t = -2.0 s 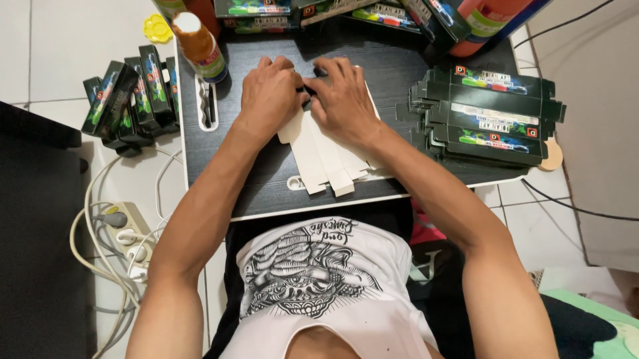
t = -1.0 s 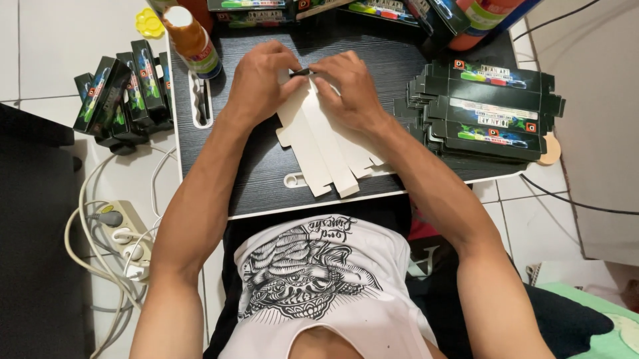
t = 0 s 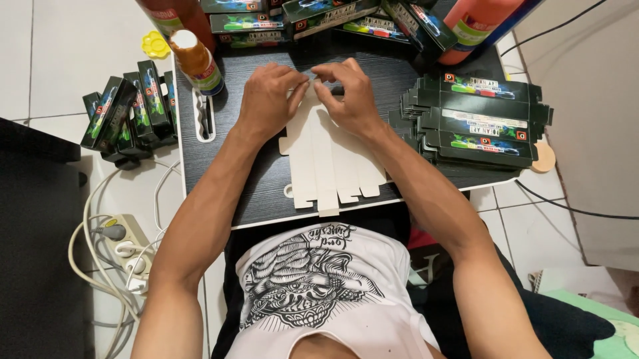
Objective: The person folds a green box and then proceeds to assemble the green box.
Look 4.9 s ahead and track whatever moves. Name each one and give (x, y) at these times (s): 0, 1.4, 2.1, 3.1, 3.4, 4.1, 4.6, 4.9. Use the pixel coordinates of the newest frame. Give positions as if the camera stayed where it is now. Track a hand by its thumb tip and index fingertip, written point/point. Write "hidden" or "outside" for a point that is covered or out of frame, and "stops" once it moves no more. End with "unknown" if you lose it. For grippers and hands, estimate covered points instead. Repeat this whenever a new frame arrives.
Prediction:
green cardboard box: (329, 148) (331, 142) (333, 141) (349, 105) (344, 122) (340, 126) (339, 127) (335, 135)
left hand: (306, 84)/(305, 82) (301, 78)/(296, 81) (304, 72)/(300, 74) (305, 71)/(297, 61) (299, 72)/(298, 61) (292, 63)/(301, 68) (300, 80)/(297, 75) (299, 77)/(297, 68)
right hand: (316, 83)/(313, 70) (322, 82)/(321, 74) (328, 71)/(350, 64) (378, 71)/(382, 65) (360, 77)/(371, 80) (366, 74)/(373, 76) (358, 76)/(373, 80) (339, 95)/(347, 87)

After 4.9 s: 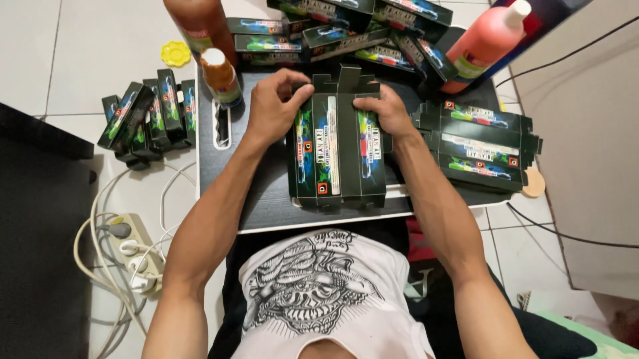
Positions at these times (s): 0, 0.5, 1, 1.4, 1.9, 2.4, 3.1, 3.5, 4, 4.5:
green cardboard box: (342, 144) (343, 148) (340, 159) (342, 156) (336, 154) (339, 162) (336, 155) (332, 160) (330, 163) (334, 155)
left hand: (311, 86)/(310, 78) (328, 116)/(317, 99) (318, 117)/(317, 102) (327, 118)/(323, 96) (315, 88)/(320, 88) (327, 115)/(322, 119) (348, 129)/(338, 107) (324, 92)/(323, 91) (329, 90)/(317, 89) (308, 76)/(308, 69)
right hand: (348, 105)/(356, 99) (344, 95)/(348, 91) (332, 107)/(335, 98) (335, 104)/(338, 91) (340, 101)/(343, 95) (332, 110)/(335, 100) (339, 106)/(349, 86) (336, 98)/(337, 89) (332, 101)/(335, 90) (339, 102)/(339, 90)

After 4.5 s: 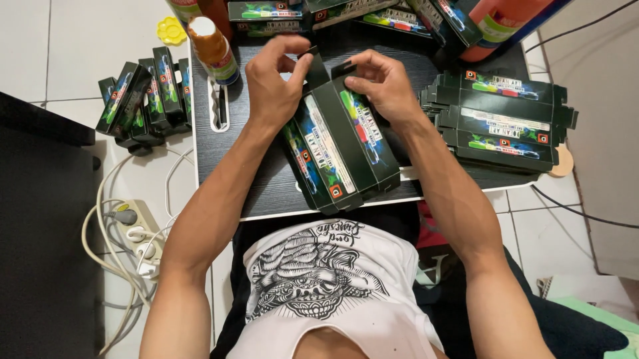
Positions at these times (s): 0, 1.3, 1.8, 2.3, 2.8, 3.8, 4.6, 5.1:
green cardboard box: (339, 140) (350, 148) (373, 63) (366, 59) (335, 137) (338, 136) (340, 124) (339, 122)
left hand: (310, 54)/(309, 46) (341, 85)/(335, 65) (329, 84)/(324, 59) (307, 50)/(299, 28) (322, 89)/(311, 61) (325, 77)/(321, 80) (317, 86)/(308, 64) (316, 81)/(308, 67)
right hand: (343, 82)/(344, 69) (343, 80)/(348, 83) (484, 27)/(447, 40) (465, 24)/(453, 12) (356, 98)/(349, 85) (352, 109)/(351, 102) (357, 93)/(363, 88) (357, 90)/(361, 85)

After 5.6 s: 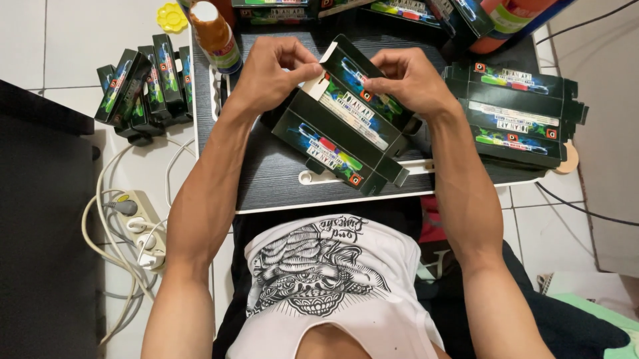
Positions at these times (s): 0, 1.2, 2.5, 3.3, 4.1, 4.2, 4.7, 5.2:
green cardboard box: (345, 118) (350, 103) (352, 97) (354, 92) (345, 93) (344, 94) (332, 104) (361, 97)
left hand: (324, 68)/(316, 72) (313, 64)/(308, 48) (308, 63)/(293, 36) (306, 55)/(297, 68) (326, 76)/(313, 35) (313, 54)/(308, 45) (308, 43)/(307, 41) (320, 79)/(351, 40)
right hand: (360, 86)/(364, 81) (371, 68)/(377, 66) (378, 64)/(383, 60) (383, 57)/(389, 52) (372, 63)/(377, 60) (369, 63)/(375, 58) (334, 78)/(354, 36) (352, 69)/(350, 19)

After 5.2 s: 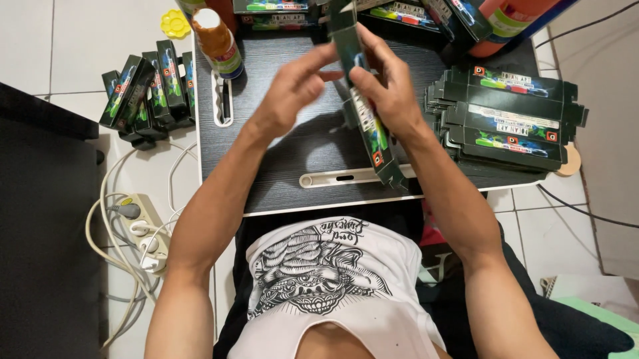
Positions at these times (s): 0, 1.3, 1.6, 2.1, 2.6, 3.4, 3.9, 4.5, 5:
green cardboard box: (363, 100) (355, 97) (352, 106) (352, 107) (358, 97) (365, 89) (360, 86) (361, 93) (360, 97)
left hand: (323, 83)/(353, 44) (338, 78)/(327, 30) (340, 78)/(337, 36) (356, 96)/(350, 37) (370, 106)/(344, 33) (347, 102)/(339, 71) (344, 95)/(339, 71) (346, 97)/(341, 80) (348, 109)/(342, 91)
right hand: (355, 72)/(353, 24) (376, 45)/(374, 34) (366, 49)/(379, 58) (354, 40)/(357, 42) (374, 38)/(369, 37) (379, 64)/(376, 68) (379, 66)/(369, 72) (383, 70)/(376, 71) (377, 76)/(370, 78)

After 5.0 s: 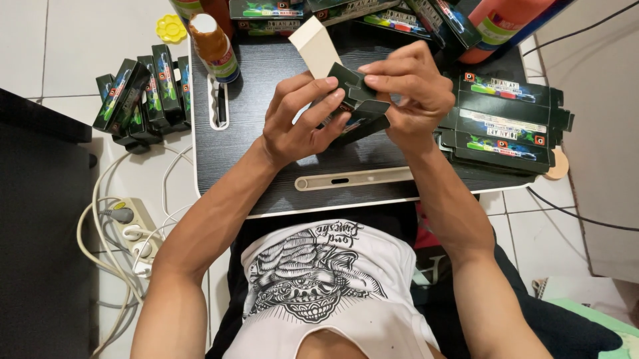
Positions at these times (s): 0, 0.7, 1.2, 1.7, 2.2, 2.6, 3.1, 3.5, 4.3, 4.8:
green cardboard box: (357, 102) (343, 78) (346, 85) (357, 96) (356, 84) (344, 33) (342, 34) (342, 34) (338, 36) (357, 37)
left hand: (345, 113)/(340, 95) (347, 112)/(336, 94) (349, 103)/(341, 83) (358, 108)/(348, 94) (350, 137)/(335, 133) (339, 88)/(332, 78) (335, 82)/(332, 80) (337, 85)/(333, 80) (339, 84)/(337, 80) (325, 80)/(317, 42)
right hand: (374, 82)/(367, 83) (364, 99)/(368, 87) (360, 98)/(369, 78) (371, 98)/(371, 83) (411, 114)/(390, 96) (354, 123)/(362, 101) (359, 81)/(368, 70) (356, 76)/(355, 72) (337, 89)/(347, 87) (354, 79)/(359, 85)

